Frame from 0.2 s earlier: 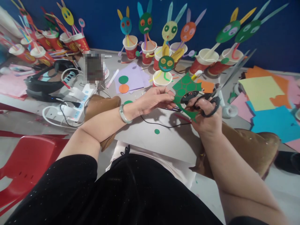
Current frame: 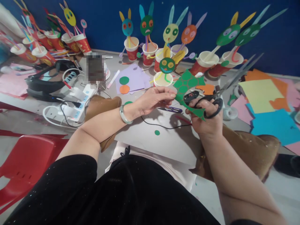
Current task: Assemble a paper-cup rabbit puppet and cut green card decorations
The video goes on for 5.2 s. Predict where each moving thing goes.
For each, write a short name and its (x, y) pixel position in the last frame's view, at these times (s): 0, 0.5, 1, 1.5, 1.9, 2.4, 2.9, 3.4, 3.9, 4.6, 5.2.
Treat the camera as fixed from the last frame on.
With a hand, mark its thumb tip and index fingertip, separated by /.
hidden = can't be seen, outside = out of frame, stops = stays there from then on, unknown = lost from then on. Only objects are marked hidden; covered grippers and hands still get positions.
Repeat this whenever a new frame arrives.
black-handled scissors: (219, 94) (209, 100) (197, 103) (184, 101) (179, 103) (180, 103) (179, 103) (182, 105) stops
green card with drawn circles: (187, 88) (181, 78) (176, 77) (171, 72) (170, 74) (169, 80) (167, 84) (170, 88) stops
left hand: (178, 94)/(171, 95) (177, 89)/(171, 89) (175, 86)/(171, 83) (172, 84)/(165, 83) (173, 85)/(166, 84) (178, 91)/(171, 88) (178, 91)/(172, 94) (183, 97)/(177, 102) stops
right hand: (198, 101)/(198, 107) (187, 105)/(186, 109) (177, 110)/(178, 110) (167, 117)/(170, 117) (164, 117)/(171, 119) (164, 116)/(171, 119) (163, 118)/(171, 120) (173, 121)/(172, 119) (174, 121)/(173, 120) (176, 122)/(176, 121) (178, 122)/(179, 122)

